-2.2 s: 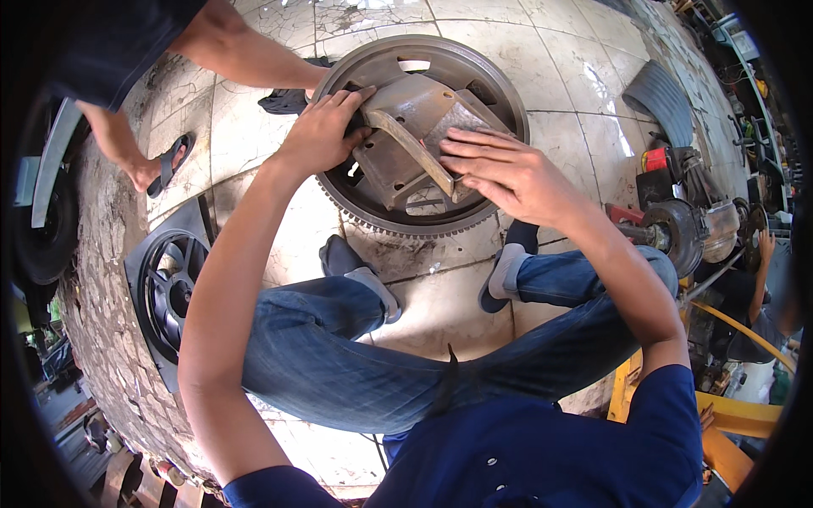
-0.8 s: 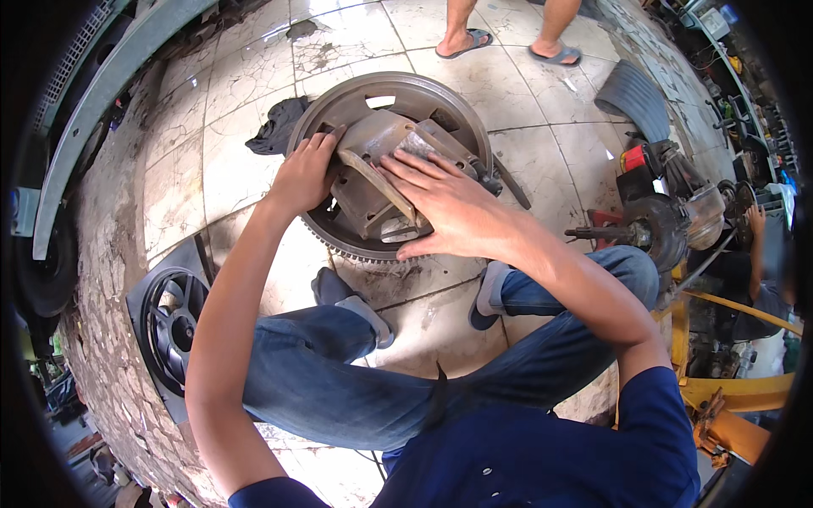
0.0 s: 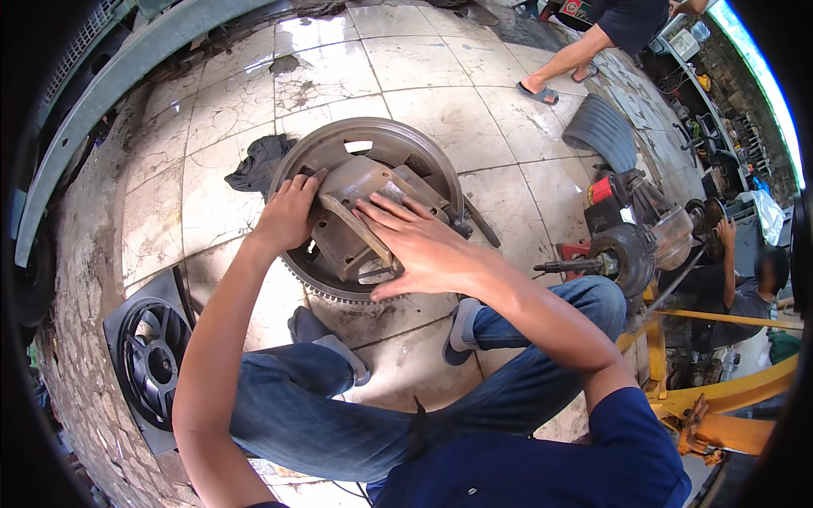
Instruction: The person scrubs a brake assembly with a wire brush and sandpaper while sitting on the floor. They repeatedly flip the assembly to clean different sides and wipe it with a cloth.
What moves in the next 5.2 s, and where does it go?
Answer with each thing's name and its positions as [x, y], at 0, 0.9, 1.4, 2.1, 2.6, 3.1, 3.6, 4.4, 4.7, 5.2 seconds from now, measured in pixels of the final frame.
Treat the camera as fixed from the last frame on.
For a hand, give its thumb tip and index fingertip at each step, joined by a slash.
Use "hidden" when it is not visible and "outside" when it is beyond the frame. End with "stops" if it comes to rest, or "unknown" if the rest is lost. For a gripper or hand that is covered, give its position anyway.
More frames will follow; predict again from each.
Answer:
left hand: [310, 212]/[321, 168] [308, 214]/[319, 171] [307, 215]/[319, 171] [312, 212]/[321, 166] [312, 211]/[321, 168] [313, 210]/[321, 168] [314, 212]/[322, 169] [312, 211]/[322, 169] [312, 218]/[322, 171] [355, 241]/[359, 217]
right hand: [377, 298]/[360, 211] [367, 296]/[356, 209] [364, 291]/[361, 212] [370, 291]/[356, 200] [378, 294]/[359, 205] [377, 293]/[362, 205] [412, 269]/[370, 219] [400, 264]/[380, 238] [397, 277]/[376, 234] [393, 266]/[373, 236]

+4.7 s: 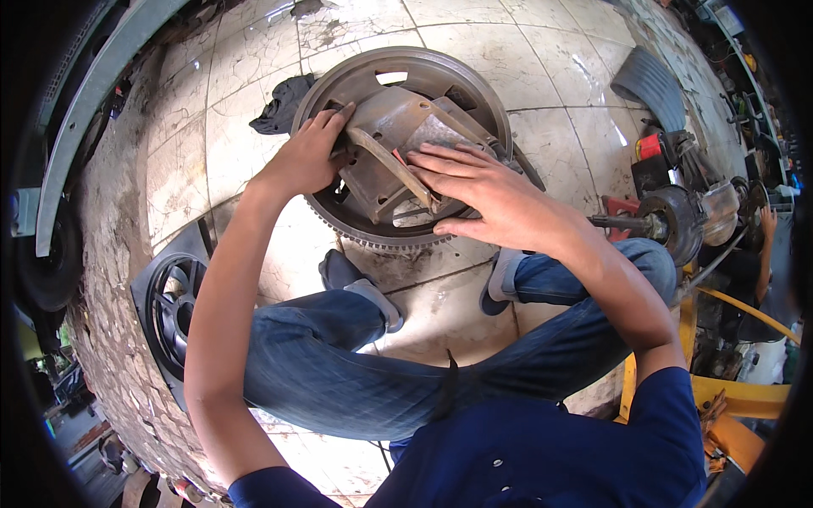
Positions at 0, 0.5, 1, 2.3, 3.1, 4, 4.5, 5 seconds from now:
sandpaper piece, grey with red side: [432, 140] [434, 139] [438, 138] [434, 140] [435, 137] [436, 139] [432, 135] [414, 125]
left hand: [342, 155]/[352, 105] [390, 180]/[394, 153] [393, 164]/[403, 152] [384, 174]/[392, 155] [388, 176]/[394, 153] [392, 178]/[395, 154] [396, 179]/[397, 131] [395, 176]/[380, 100]
right hand: [437, 221]/[414, 172] [433, 208]/[410, 173] [435, 196]/[421, 174] [417, 216]/[413, 168] [424, 223]/[411, 164] [428, 234]/[419, 167] [425, 235]/[408, 155] [420, 238]/[392, 137]

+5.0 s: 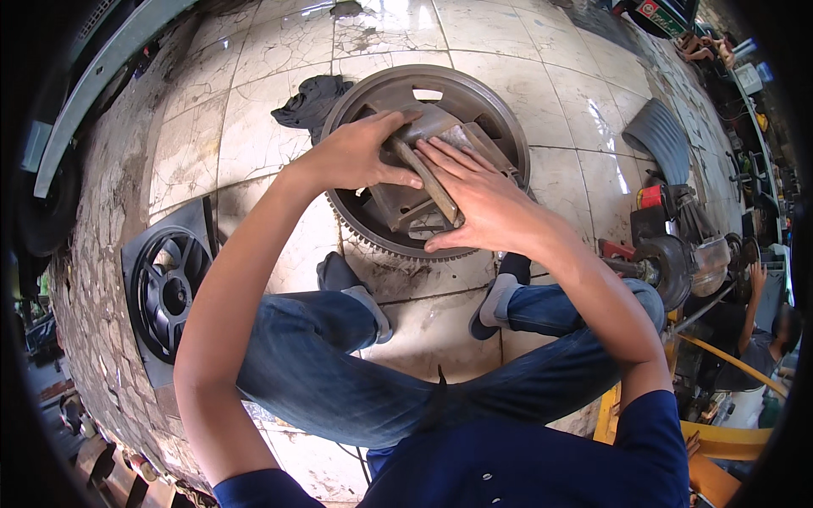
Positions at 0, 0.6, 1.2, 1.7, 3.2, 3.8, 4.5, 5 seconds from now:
sandpaper piece, grey with red side: [447, 144] [455, 157] [440, 148] hidden [451, 160] [462, 161] [475, 167] [479, 171]
left hand: [420, 189]/[416, 113] [415, 187]/[415, 114] [414, 186]/[410, 120] [408, 187]/[406, 122] [396, 184]/[402, 122] [398, 183]/[403, 123] [400, 184]/[404, 125] [370, 118]/[378, 119]

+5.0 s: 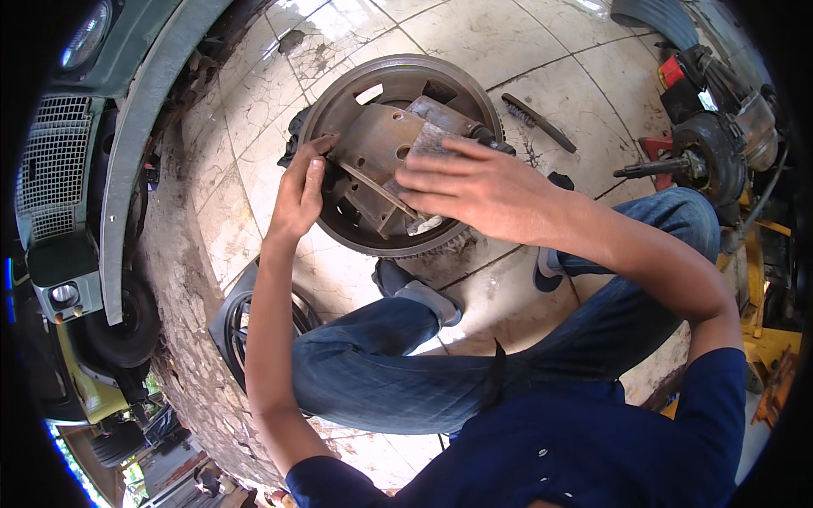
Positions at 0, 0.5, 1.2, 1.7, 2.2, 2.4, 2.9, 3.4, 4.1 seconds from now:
sandpaper piece, grey with red side: [432, 149] [437, 103] [427, 114] [426, 158] [415, 173] [414, 169] [396, 170] [390, 165] [357, 152]
left hand: [318, 154]/[334, 144] [318, 154]/[328, 142] [298, 153]/[305, 132] [333, 162]/[340, 148] [352, 184]/[345, 144] [356, 183]/[346, 142] [361, 179]/[348, 143] [359, 179]/[350, 140] [357, 161]/[341, 120]
right hand: [448, 179]/[412, 172] [454, 114]/[426, 102] [452, 144]/[424, 132] [450, 194]/[417, 186] [406, 221]/[383, 191] [414, 241]/[384, 169] [419, 247]/[380, 156] [403, 250]/[369, 149] [367, 237]/[348, 137]

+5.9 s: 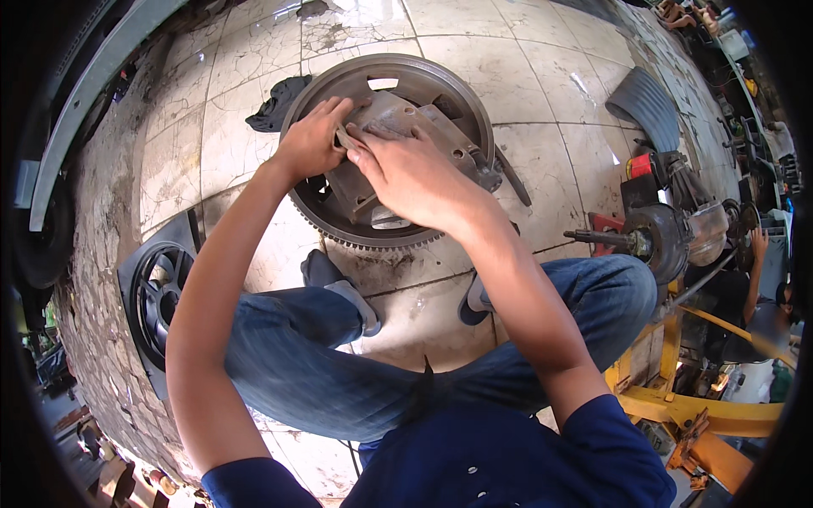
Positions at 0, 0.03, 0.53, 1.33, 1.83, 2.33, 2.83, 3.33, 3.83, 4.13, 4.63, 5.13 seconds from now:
sandpaper piece, grey with red side: [373, 135] [375, 132] [381, 130] [447, 181] [483, 246] [463, 115] [426, 147] [453, 135] [447, 136] [456, 129] [463, 150] [468, 152]
left hand: [349, 143]/[354, 101] [350, 142]/[355, 101] [349, 140]/[372, 92] [343, 145]/[365, 93] [339, 143]/[366, 90] [335, 142]/[363, 93] [334, 144]/[361, 96] [335, 140]/[363, 94] [335, 143]/[361, 94] stops
right hand: [353, 144]/[350, 127] [354, 146]/[351, 129] [355, 154]/[358, 129] [464, 187]/[445, 184] [495, 254]/[489, 252] [474, 135]/[459, 109] [417, 201]/[395, 177] [426, 178]/[415, 149] [434, 177]/[422, 147] [441, 171]/[431, 140] [455, 200]/[445, 166] [451, 200]/[443, 164]

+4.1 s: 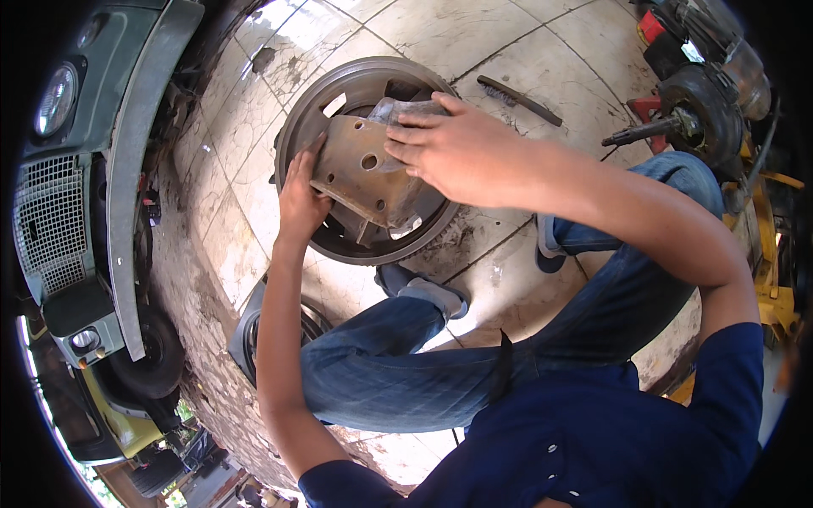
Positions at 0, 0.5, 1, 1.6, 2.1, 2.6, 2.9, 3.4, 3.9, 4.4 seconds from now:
sandpaper piece, grey with red side: [410, 122] [429, 138] [433, 139] [421, 134] [420, 144] [427, 126] [431, 129] [426, 134] [419, 140] [429, 128]
left hand: [330, 183]/[322, 136] [328, 186]/[321, 136] [331, 188]/[320, 140] [338, 183]/[323, 136] [330, 184]/[320, 142] [332, 187]/[321, 141] [330, 186]/[319, 141] [335, 187]/[321, 141] [343, 185]/[325, 144] [348, 180]/[330, 148]
right hand: [418, 171]/[396, 146] [446, 192]/[421, 163] [441, 195]/[416, 164] [422, 169]/[409, 149] [435, 188]/[407, 169] [442, 166]/[417, 146] [453, 168]/[422, 141] [438, 170]/[419, 138] [429, 182]/[419, 148] [437, 166]/[429, 138]

